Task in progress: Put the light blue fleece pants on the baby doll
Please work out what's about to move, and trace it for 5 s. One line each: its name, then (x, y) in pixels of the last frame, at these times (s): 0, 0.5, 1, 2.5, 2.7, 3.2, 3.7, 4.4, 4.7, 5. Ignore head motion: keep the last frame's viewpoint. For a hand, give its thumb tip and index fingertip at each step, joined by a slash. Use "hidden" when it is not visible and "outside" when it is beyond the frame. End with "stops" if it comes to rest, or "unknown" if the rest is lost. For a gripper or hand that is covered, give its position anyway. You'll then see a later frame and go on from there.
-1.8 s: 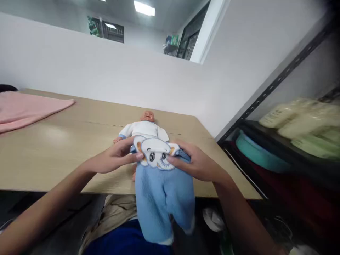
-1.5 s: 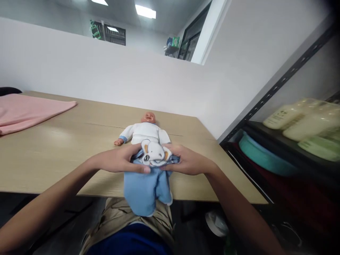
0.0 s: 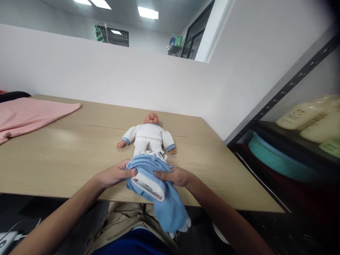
light blue fleece overall pants: (154, 186) (150, 174) (147, 180) (150, 166) (150, 166) (153, 166) (154, 167) (153, 166) (155, 168) (157, 168)
left hand: (138, 173)/(140, 177) (146, 166)/(144, 163) (137, 176)/(133, 174) (135, 162)/(137, 159) (134, 158)/(133, 156) (154, 159)/(154, 157) (152, 164)/(148, 161) (154, 162)/(147, 159) (159, 157)/(159, 159) (151, 167)/(153, 165)
right hand: (154, 174)/(144, 172) (149, 160)/(149, 157) (142, 175)/(143, 173) (146, 165)/(145, 154) (151, 166)/(150, 155) (159, 159)/(154, 153) (161, 153)/(159, 157) (165, 147)/(162, 151) (163, 156)/(162, 164) (166, 156)/(161, 160)

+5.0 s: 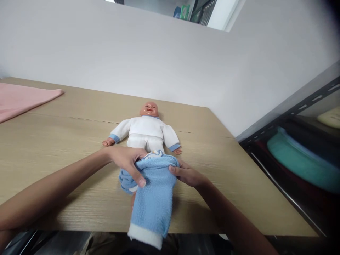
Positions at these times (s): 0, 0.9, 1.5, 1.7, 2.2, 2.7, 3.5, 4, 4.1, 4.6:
light blue fleece overall pants: (154, 187) (153, 177) (151, 176) (157, 183) (162, 195) (162, 192) (157, 183) (151, 179) (149, 177) (146, 175)
right hand: (167, 170)/(159, 170) (165, 174)/(159, 176) (163, 167)/(159, 165) (162, 183)/(159, 170) (166, 203)/(169, 193) (172, 196)/(170, 191) (167, 193)/(170, 174) (167, 184)/(165, 173) (171, 183)/(167, 171) (166, 160)/(163, 162)

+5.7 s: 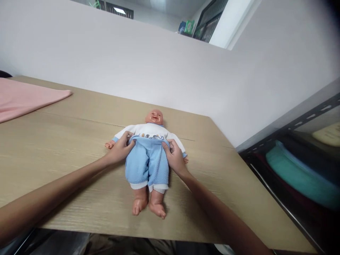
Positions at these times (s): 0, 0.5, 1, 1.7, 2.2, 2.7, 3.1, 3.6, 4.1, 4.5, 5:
right hand: (163, 143)/(164, 147) (164, 144)/(165, 148) (167, 142)/(165, 142) (157, 139)/(157, 135) (166, 144)/(166, 147) unknown

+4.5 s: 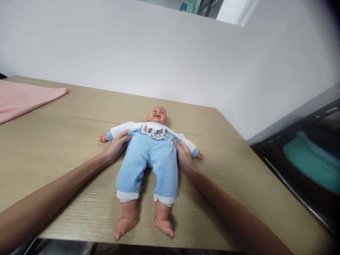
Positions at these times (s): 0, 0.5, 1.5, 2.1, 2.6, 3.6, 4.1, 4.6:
light blue fleece overall pants: (149, 159) (150, 159) (149, 158) (147, 152) (146, 159) (149, 162) stops
left hand: (136, 137)/(136, 136) (133, 132)/(134, 135) (128, 127)/(130, 134) (121, 133)/(126, 136) (119, 125)/(123, 131) (132, 119)/(131, 125) unknown
right hand: (173, 138)/(169, 138) (175, 140)/(175, 143) (126, 132)/(118, 128) (138, 122)/(128, 117) (135, 124)/(127, 125) (145, 127)/(153, 125) (148, 126)/(156, 124) (149, 126)/(157, 124)

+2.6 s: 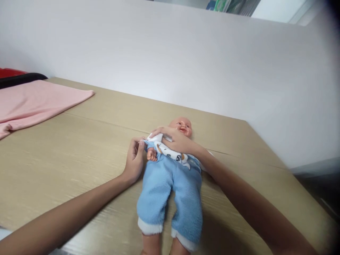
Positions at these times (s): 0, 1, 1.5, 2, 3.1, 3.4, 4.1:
left hand: (144, 141)/(145, 146) (156, 133)/(152, 136) unknown
right hand: (160, 139)/(151, 140) (170, 144)/(177, 141) (173, 143)/(180, 140) (174, 143)/(181, 140) (173, 144)/(178, 143) (180, 145)/(184, 143) (222, 178)/(223, 166)

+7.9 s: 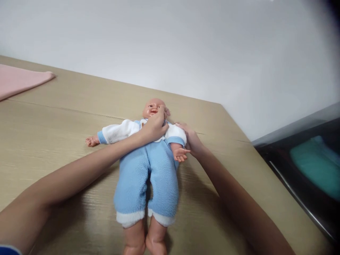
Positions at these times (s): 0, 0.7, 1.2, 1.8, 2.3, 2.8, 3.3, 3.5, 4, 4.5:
light blue fleece overall pants: (148, 169) (147, 167) (147, 168) (148, 168) (149, 168) (151, 165) (153, 166) (153, 165) (155, 170) (151, 171)
baby doll in white top: (149, 152) (150, 152) (150, 153) (150, 153) (154, 154) (154, 154) (154, 154) (154, 154) (156, 155) (161, 159)
left hand: (165, 124)/(169, 116) (163, 125)/(169, 119) (166, 125)/(169, 121) (171, 125)/(172, 123) (156, 126)/(154, 126) (130, 139)/(130, 142) (132, 136)/(130, 141) (132, 138)/(130, 140) (161, 135)/(163, 131) (182, 144)/(187, 133)

